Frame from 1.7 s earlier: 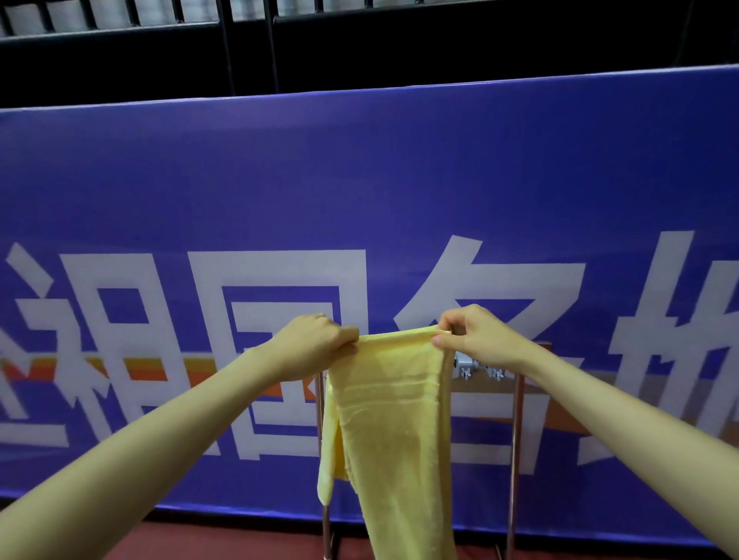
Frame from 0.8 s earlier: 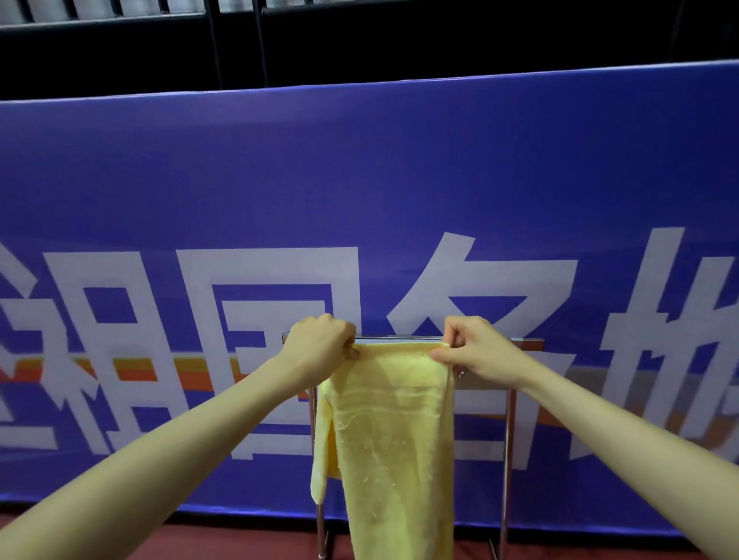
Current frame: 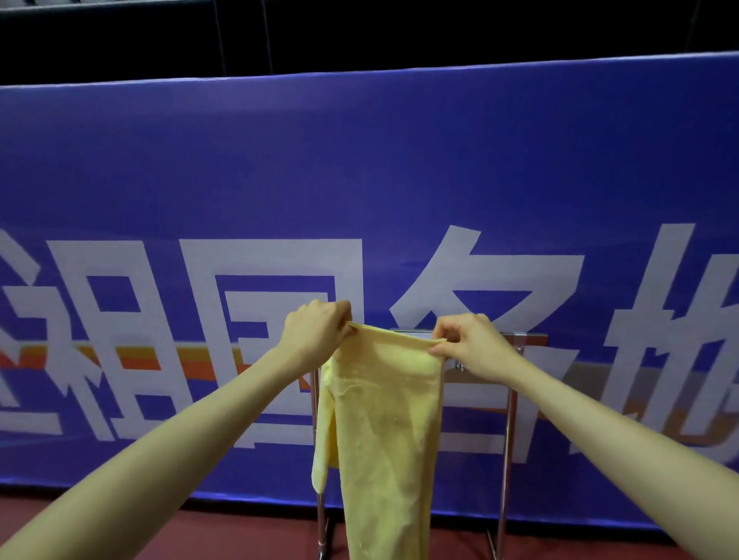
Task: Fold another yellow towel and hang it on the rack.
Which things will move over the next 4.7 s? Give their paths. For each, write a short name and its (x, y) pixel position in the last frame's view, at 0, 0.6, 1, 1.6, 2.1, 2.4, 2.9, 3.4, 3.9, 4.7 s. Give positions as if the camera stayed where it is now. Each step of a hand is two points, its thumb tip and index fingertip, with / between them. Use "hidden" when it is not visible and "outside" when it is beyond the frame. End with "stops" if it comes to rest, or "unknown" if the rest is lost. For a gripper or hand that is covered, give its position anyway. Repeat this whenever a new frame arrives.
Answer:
pale yellow towel: (387, 456) (396, 444) (405, 444) (412, 454) (410, 449) (409, 452) (390, 454) (379, 457) (396, 463) (390, 426)
left hand: (354, 315)/(345, 317) (358, 329)/(359, 328) (363, 323)/(358, 321) (346, 361)/(376, 370) (374, 387)/(385, 379) (377, 388)/(387, 385) (394, 342)/(390, 342) (392, 338)/(379, 336) (382, 353)/(372, 349) (392, 360)/(392, 353)
right hand: (429, 345)/(434, 348) (431, 336)/(438, 341) (435, 320)/(441, 323) (434, 324)/(436, 327) (427, 322)/(428, 324) (424, 327)/(424, 327) (410, 344)/(414, 338) (399, 346)/(401, 349) (400, 347)/(406, 347) (418, 278)/(412, 278)

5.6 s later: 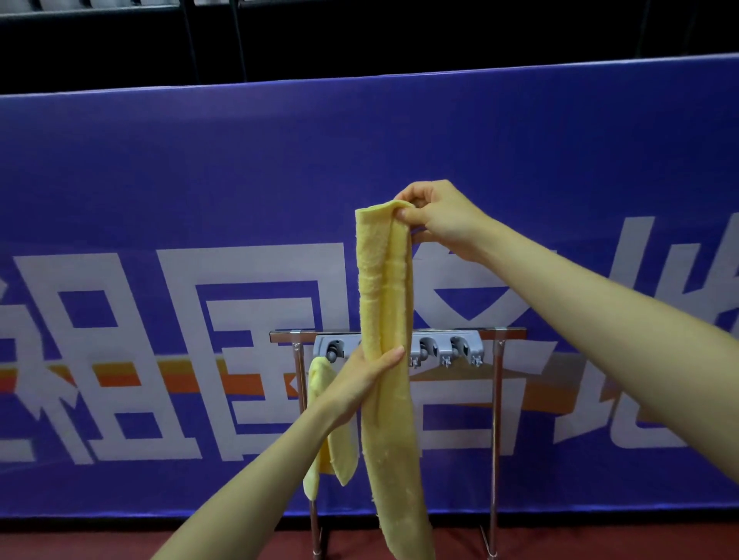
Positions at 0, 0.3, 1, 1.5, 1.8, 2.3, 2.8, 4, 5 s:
pale yellow towel: (388, 393) (385, 392) (378, 386) (333, 353) (336, 344) (347, 366) (316, 402) (386, 380) (358, 381)
left hand: (408, 347)/(399, 335) (372, 337)/(377, 331) (380, 376)/(376, 377) (350, 309)/(356, 329) (370, 303)/(374, 309) (374, 330)/(371, 336) (359, 364)/(354, 374) (377, 346)/(378, 356) (349, 353)/(348, 359)
right hand: (396, 212)/(388, 211) (405, 210)/(398, 210) (450, 204)/(440, 205) (483, 340)/(481, 344) (424, 347)/(421, 340) (386, 338)/(389, 342) (426, 330)/(423, 337) (397, 370)/(415, 376) (370, 354)/(370, 358)

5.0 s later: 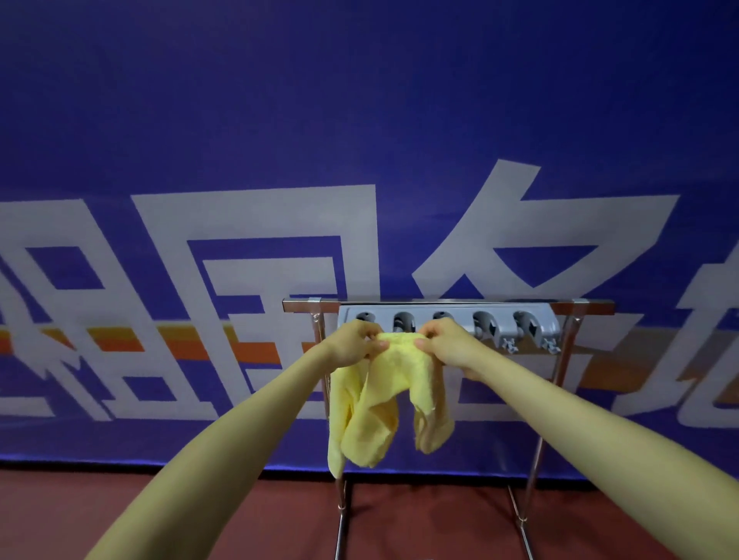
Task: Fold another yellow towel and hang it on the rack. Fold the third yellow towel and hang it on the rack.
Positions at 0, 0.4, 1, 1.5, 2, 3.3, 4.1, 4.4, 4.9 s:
pale yellow towel: (396, 369) (390, 360) (382, 384) (383, 398) (383, 400) (383, 400) hidden hidden hidden
left hand: (388, 340)/(386, 347) (384, 327)/(374, 336) (374, 330)/(366, 335) (366, 336)/(367, 336) (360, 326)/(367, 320) (418, 520)/(428, 537) outside outside outside
right hand: (415, 342)/(417, 350) (415, 330)/(408, 338) (404, 343)/(398, 351) (400, 350)/(395, 353) (408, 357)/(401, 356) (497, 526)/(491, 523) outside outside outside

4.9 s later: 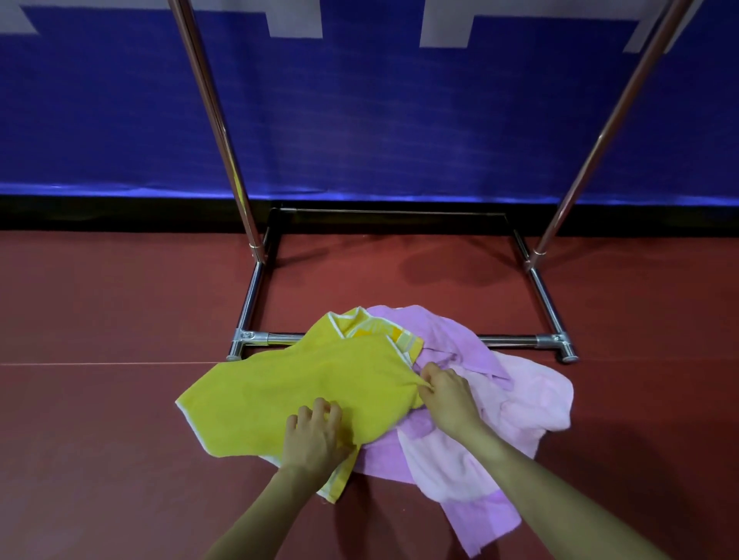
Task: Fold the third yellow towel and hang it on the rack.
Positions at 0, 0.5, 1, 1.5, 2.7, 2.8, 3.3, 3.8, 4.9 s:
bright yellow towel with white trim: (318, 390) (320, 393) (313, 395) (318, 399) (360, 436) (367, 446) (368, 442) (384, 481) (391, 496)
left hand: (345, 484)/(325, 443) (361, 415)/(325, 409) (304, 419)/(310, 404) (335, 434)/(318, 411) (339, 384)/(332, 392) (375, 409)/(348, 395) (353, 393)/(354, 382) (371, 424)/(409, 412) (436, 383)/(399, 397)
right hand: (423, 386)/(423, 384) (431, 370)/(425, 363) (447, 389)/(437, 382) (457, 415)/(436, 391) (488, 392)/(478, 399) (483, 395)/(471, 396) (484, 399)/(473, 409) (479, 383)/(490, 411) (450, 382)/(440, 378)

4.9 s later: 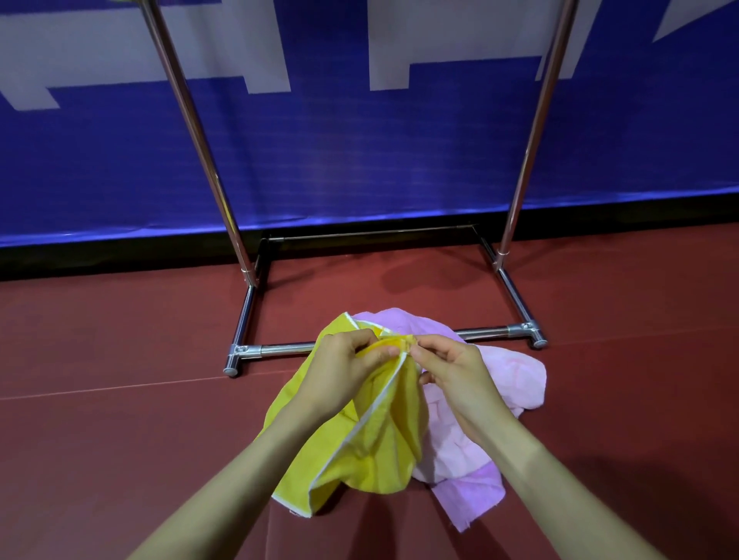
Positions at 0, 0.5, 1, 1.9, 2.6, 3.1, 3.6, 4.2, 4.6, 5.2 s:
bright yellow towel with white trim: (356, 427) (276, 43) hidden hidden hidden hidden hidden hidden hidden hidden
left hand: (397, 347)/(368, 365) outside unknown
right hand: (411, 348)/(402, 345) outside unknown

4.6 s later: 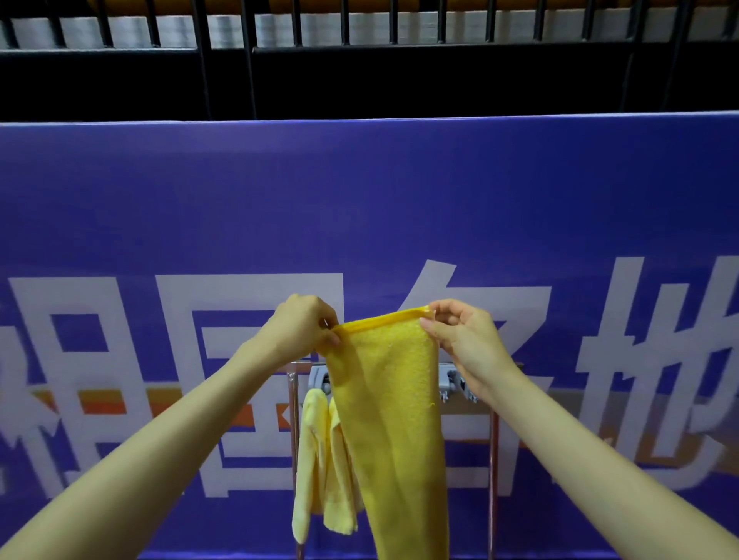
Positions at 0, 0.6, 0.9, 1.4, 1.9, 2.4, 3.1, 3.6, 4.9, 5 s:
bright yellow towel with white trim: (395, 450) (384, 462) (396, 459) (422, 464) (403, 463) (403, 464) (395, 473) (392, 480) (347, 426) (341, 412)
left hand: (340, 333)/(335, 328) (344, 328)/(327, 320) (360, 341)/(349, 313) (361, 355)/(391, 360) (379, 354)/(381, 348) (393, 357)/(386, 351) (400, 336)/(380, 343) (399, 356)/(375, 346) (365, 366)/(375, 381) (379, 357)/(379, 378)
right hand: (417, 321)/(417, 314) (415, 320)/(417, 317) (434, 316)/(435, 311) (422, 328)/(424, 319) (427, 329)/(427, 323) (420, 339)/(417, 332) (414, 343)/(409, 338) (398, 359)/(399, 357) (465, 398)/(474, 381) (462, 416)/(466, 393)

